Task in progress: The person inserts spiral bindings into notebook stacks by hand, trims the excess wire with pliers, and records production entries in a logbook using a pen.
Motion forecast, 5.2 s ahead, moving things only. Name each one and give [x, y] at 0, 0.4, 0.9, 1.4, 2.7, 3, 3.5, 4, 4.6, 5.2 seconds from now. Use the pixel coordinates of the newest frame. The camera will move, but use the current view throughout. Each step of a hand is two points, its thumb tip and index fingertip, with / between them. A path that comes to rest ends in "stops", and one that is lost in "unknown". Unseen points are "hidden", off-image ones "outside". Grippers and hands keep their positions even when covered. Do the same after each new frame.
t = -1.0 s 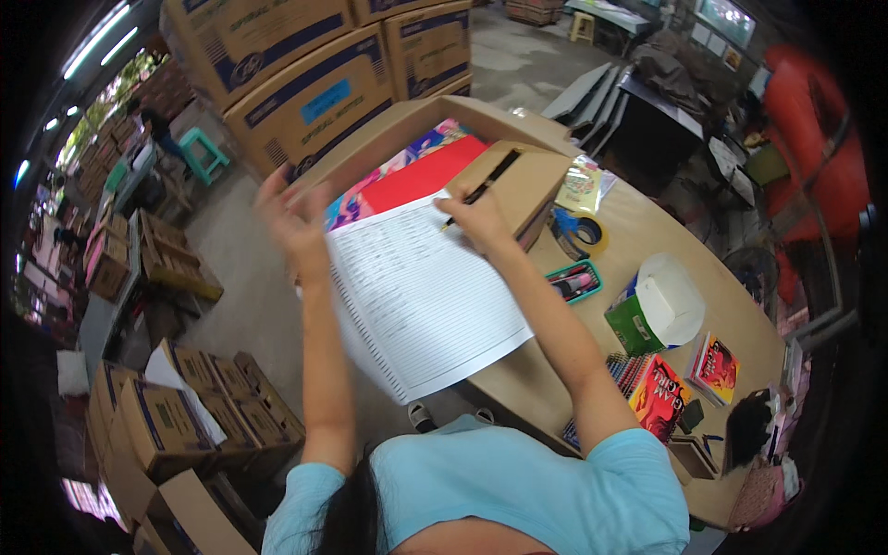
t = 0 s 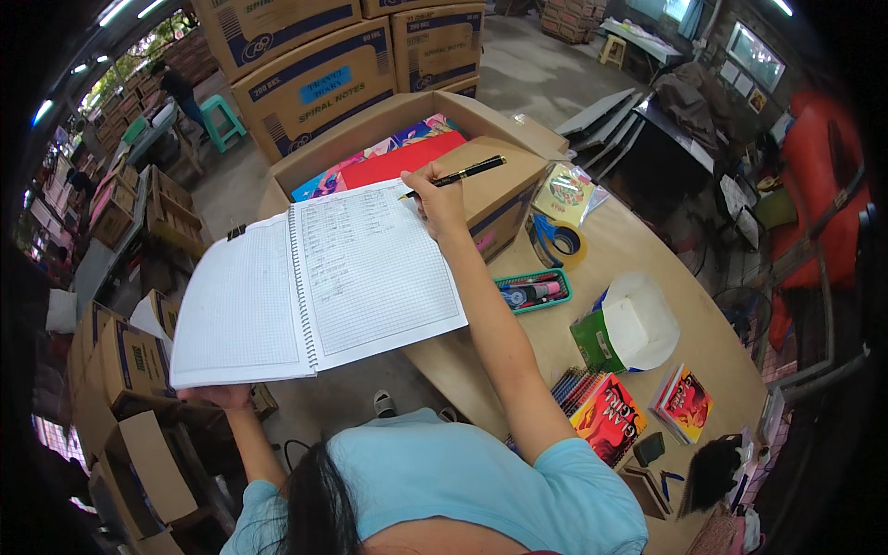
spiral-bound grid paper logbook: [304, 289] [312, 292] [311, 283] [302, 271] [317, 264] stops
black pen with gold trim: [455, 176] [457, 178] [453, 176] [456, 178] [566, 277] [539, 248] [494, 235] stops
left hand: [179, 377]/[197, 329] [314, 363]/[292, 345] [327, 349]/[317, 341] [307, 335]/[309, 329] [303, 326]/[306, 313] [309, 326]/[306, 313] [313, 325]/[309, 311] stops
right hand: [403, 174]/[425, 188] [407, 174]/[428, 187] [403, 174]/[426, 187] [410, 160]/[419, 178] [546, 243]/[536, 215] [516, 234]/[501, 228] [465, 248]/[477, 213] stops

